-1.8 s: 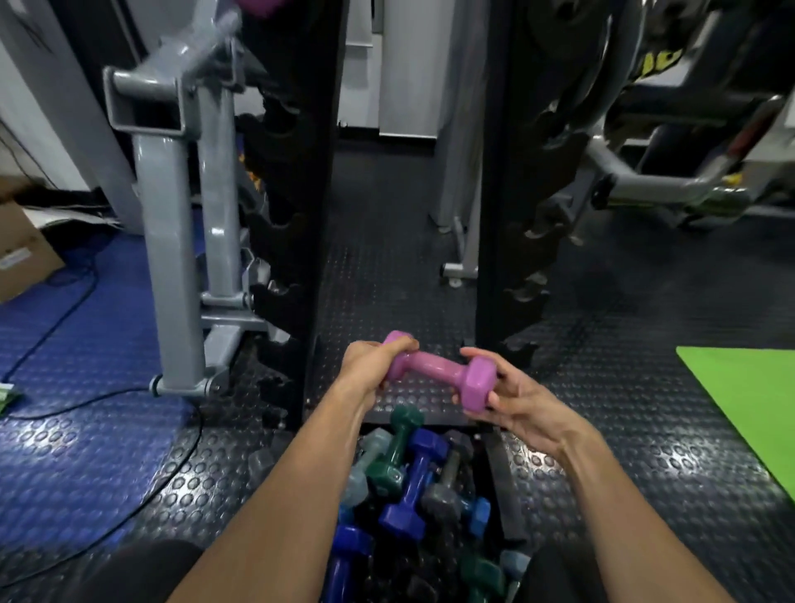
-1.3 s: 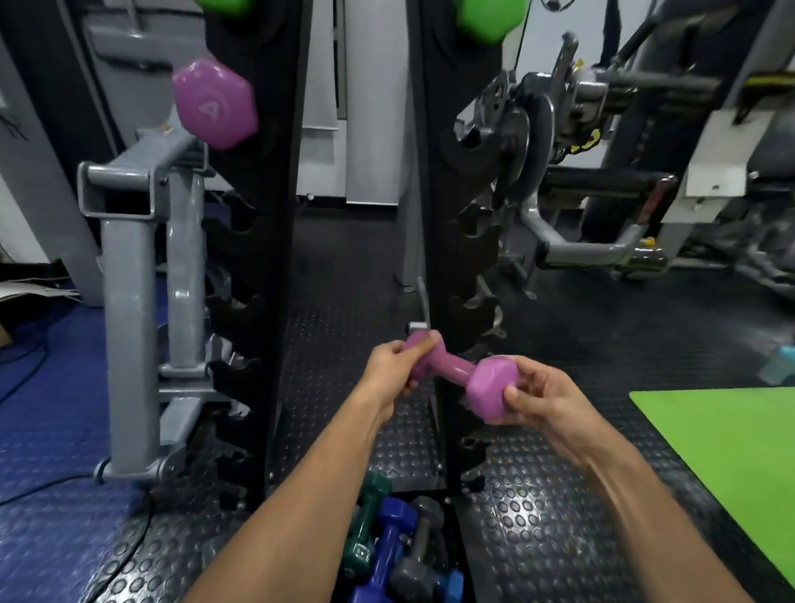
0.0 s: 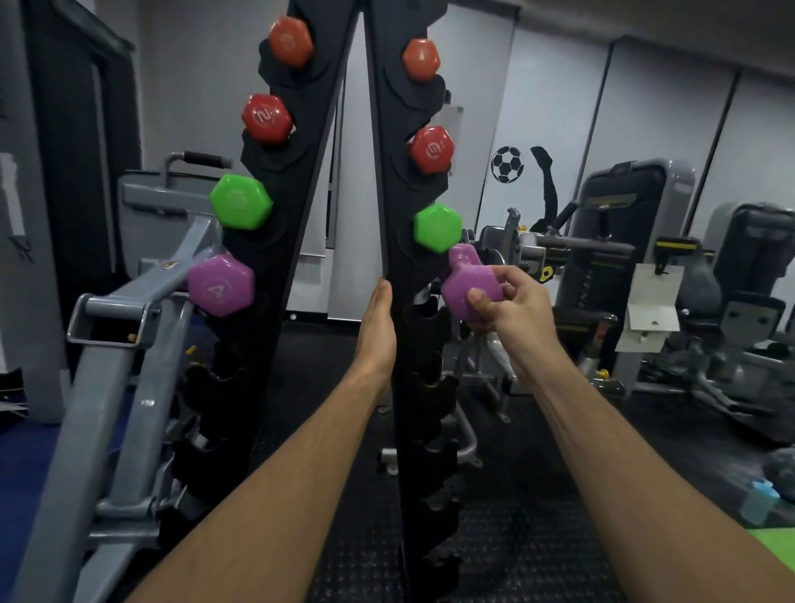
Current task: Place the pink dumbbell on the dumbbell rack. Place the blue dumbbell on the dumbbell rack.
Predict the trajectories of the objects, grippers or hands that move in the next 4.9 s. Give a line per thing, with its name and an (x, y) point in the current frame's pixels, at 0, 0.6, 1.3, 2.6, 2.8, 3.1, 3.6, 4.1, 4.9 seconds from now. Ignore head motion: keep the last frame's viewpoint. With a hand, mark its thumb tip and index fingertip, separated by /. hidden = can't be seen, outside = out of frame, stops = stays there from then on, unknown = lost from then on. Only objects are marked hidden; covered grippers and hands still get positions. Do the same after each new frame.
pink dumbbell: (470, 285) (445, 298) (443, 299) hidden hidden hidden hidden hidden hidden
left hand: (390, 276)/(397, 278) (392, 276)/(394, 274) (393, 283)/(393, 280) outside outside outside outside outside outside
right hand: (468, 295)/(476, 273) (433, 297)/(444, 274) (438, 303)/(447, 274) outside outside outside outside outside outside

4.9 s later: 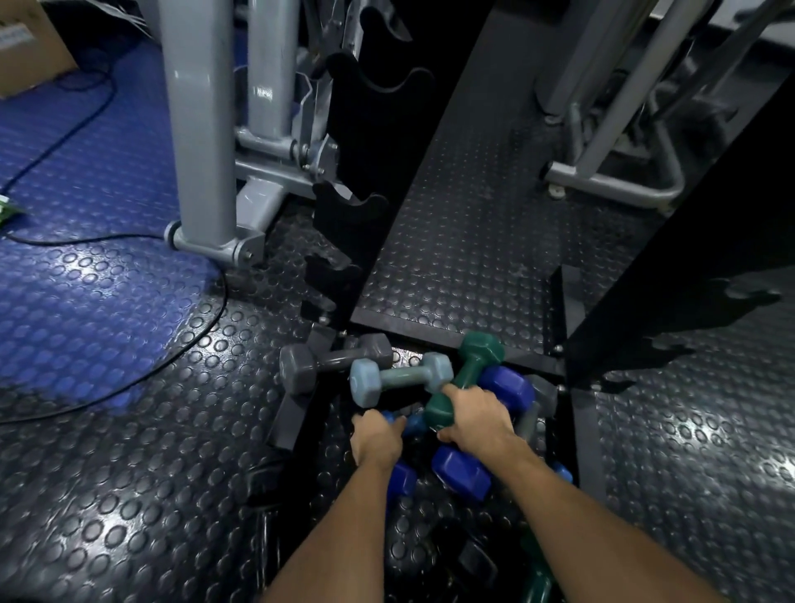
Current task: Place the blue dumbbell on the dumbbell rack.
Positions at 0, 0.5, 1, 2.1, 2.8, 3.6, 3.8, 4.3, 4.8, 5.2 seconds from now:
blue dumbbell: (410, 424) (424, 419) (424, 422) (428, 419) (441, 414) (406, 417) (408, 424) (429, 456) (409, 424) (415, 423)
dark green dumbbell: (465, 378) (485, 368) (483, 380) (481, 500) (448, 497) (471, 518) stops
left hand: (402, 417)/(380, 423) (411, 414)/(385, 429) (405, 416)/(379, 426) (389, 406)/(383, 397) (434, 410)/(427, 417) (437, 414)/(431, 407) (440, 426)/(434, 415) (437, 439)/(427, 439) (442, 443)/(435, 418) (431, 445)/(424, 426)
right hand: (439, 436)/(444, 394) (480, 367)/(487, 355) (484, 383)/(482, 365) (475, 442)/(474, 465) (470, 428)/(468, 480) (481, 430)/(479, 453) (491, 437)/(483, 453) (493, 435)/(480, 445) (485, 438)/(474, 443) (491, 443)/(478, 447)

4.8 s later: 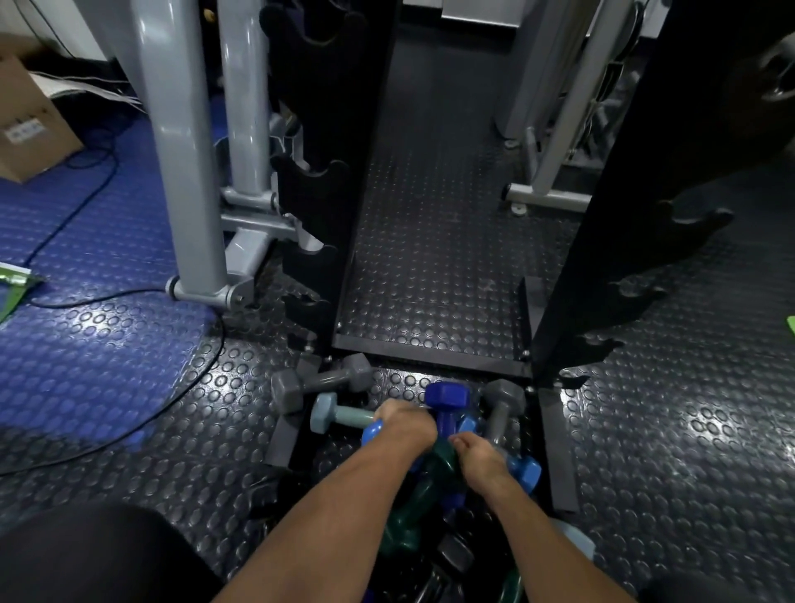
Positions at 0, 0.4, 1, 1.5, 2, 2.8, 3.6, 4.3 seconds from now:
blue dumbbell: (385, 433) (386, 429) (377, 367) (315, 281) (167, 32) outside outside outside
left hand: (413, 447)/(409, 425) (400, 448)/(395, 433) (386, 345)/(379, 363) (314, 259)/(330, 275) outside/(164, 7) outside outside outside
right hand: (454, 439)/(447, 445) (458, 443)/(449, 448) (411, 349)/(409, 359) (298, 352)/(320, 263) outside outside outside (550, 121)/(540, 94)

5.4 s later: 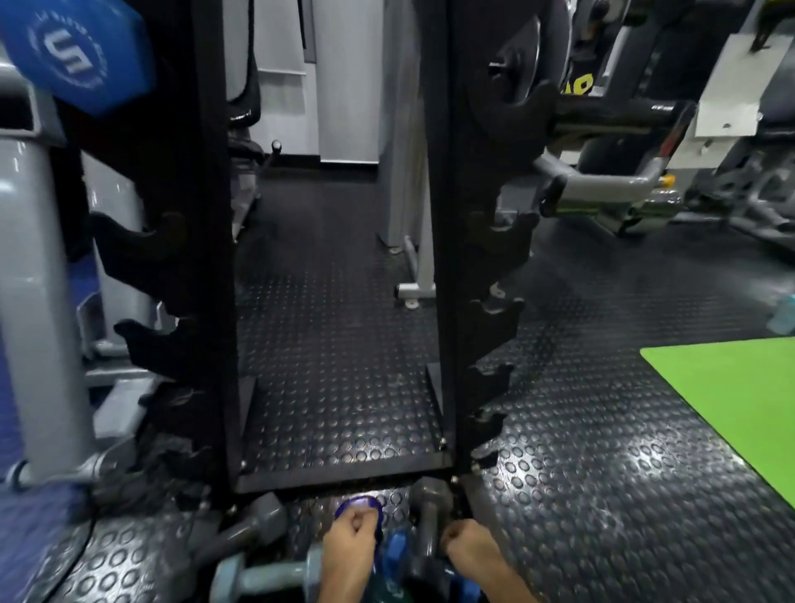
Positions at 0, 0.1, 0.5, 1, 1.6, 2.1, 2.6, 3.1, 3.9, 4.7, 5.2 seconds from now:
blue dumbbell: (429, 568) (429, 568) (429, 568) (425, 575) (422, 582) (444, 555) (467, 476) (504, 278) hidden outside (706, 11)
dark gray dumbbell: (427, 535) (427, 535) (427, 535) (429, 526) (411, 509) (393, 513) stops
left hand: (373, 515)/(377, 519) (371, 528)/(377, 533) (375, 540)/(380, 545) outside/(422, 546) (418, 520)/(406, 508) (366, 519)/(354, 505) (422, 448)/(411, 460) (412, 271)/(407, 286) outside outside outside
right hand: (449, 539)/(442, 547) (449, 552)/(445, 559) (449, 565)/(438, 560) (450, 576)/(442, 561) outside/(443, 591) (447, 549)/(451, 555) (448, 475)/(475, 464) (505, 336)/(477, 293) outside (705, 60)/(724, 7) (646, 81)/(661, 38)

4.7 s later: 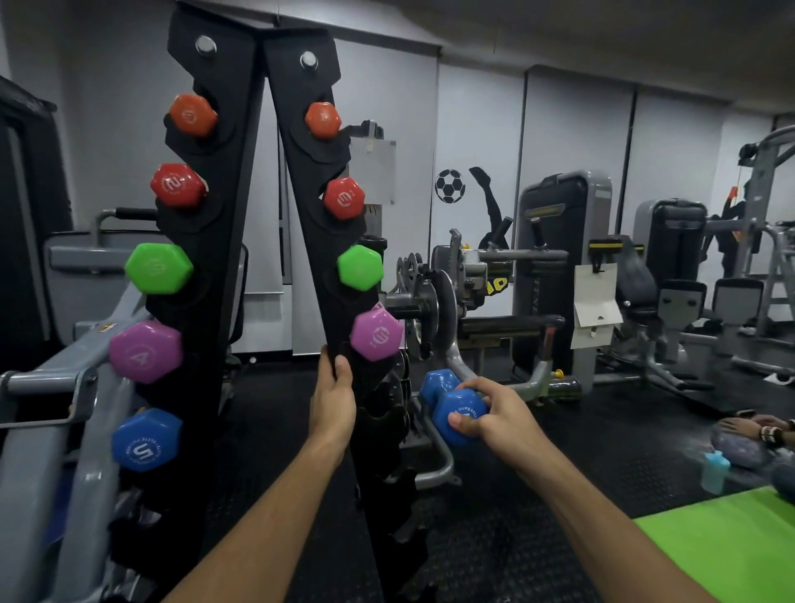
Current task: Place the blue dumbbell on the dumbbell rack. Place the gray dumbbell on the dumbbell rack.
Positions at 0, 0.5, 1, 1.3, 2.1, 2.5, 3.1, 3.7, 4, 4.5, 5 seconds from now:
blue dumbbell: (452, 405) (442, 401) (411, 388) (401, 389) (384, 405) stops
left hand: (338, 355)/(327, 340) (334, 363)/(328, 346) (336, 364)/(329, 346) (335, 365)/(329, 346) (330, 384)/(331, 382) (297, 523)/(299, 522) outside outside outside outside outside
right hand: (447, 421)/(451, 395) (437, 414)/(442, 390) (402, 402)/(408, 377) (391, 399)/(398, 370) (360, 430)/(402, 364) (382, 532)/(413, 506) outside outside outside outside (152, 575)/(212, 512)

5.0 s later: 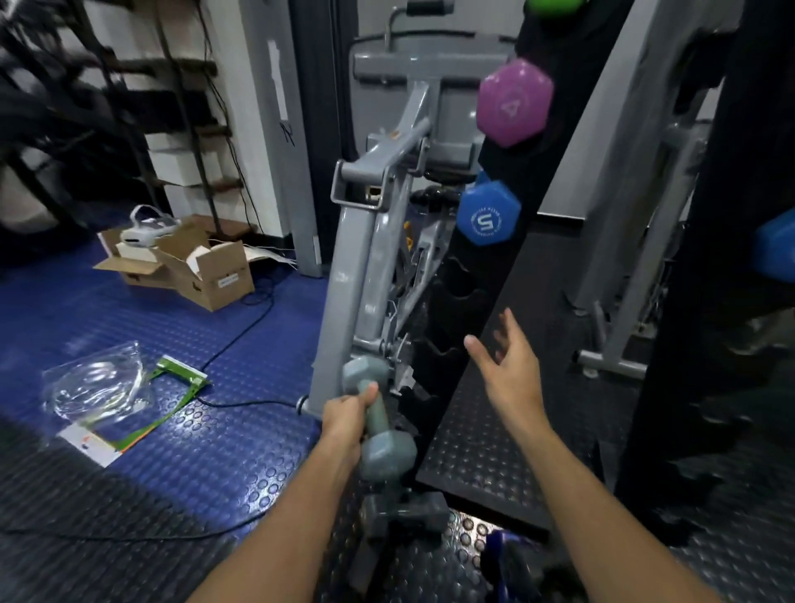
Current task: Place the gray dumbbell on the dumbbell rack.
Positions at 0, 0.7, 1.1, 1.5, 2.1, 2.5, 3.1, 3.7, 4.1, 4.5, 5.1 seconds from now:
light gray dumbbell: (378, 418) (428, 261) (448, 278) (457, 291) stops
left hand: (381, 391)/(376, 402) (437, 239)/(431, 250) (445, 253)/(440, 243) (453, 243)/(454, 252) (428, 250)/(435, 252) (554, 430)/(567, 436) outside outside outside outside (629, 460)/(633, 457)
right hand: (469, 334)/(511, 307) (495, 297)/(509, 266) (493, 299)/(508, 268) (494, 300)/(507, 272) (512, 307)/(526, 277) (578, 432)/(571, 427) outside outside outside outside (766, 587)/(755, 593)

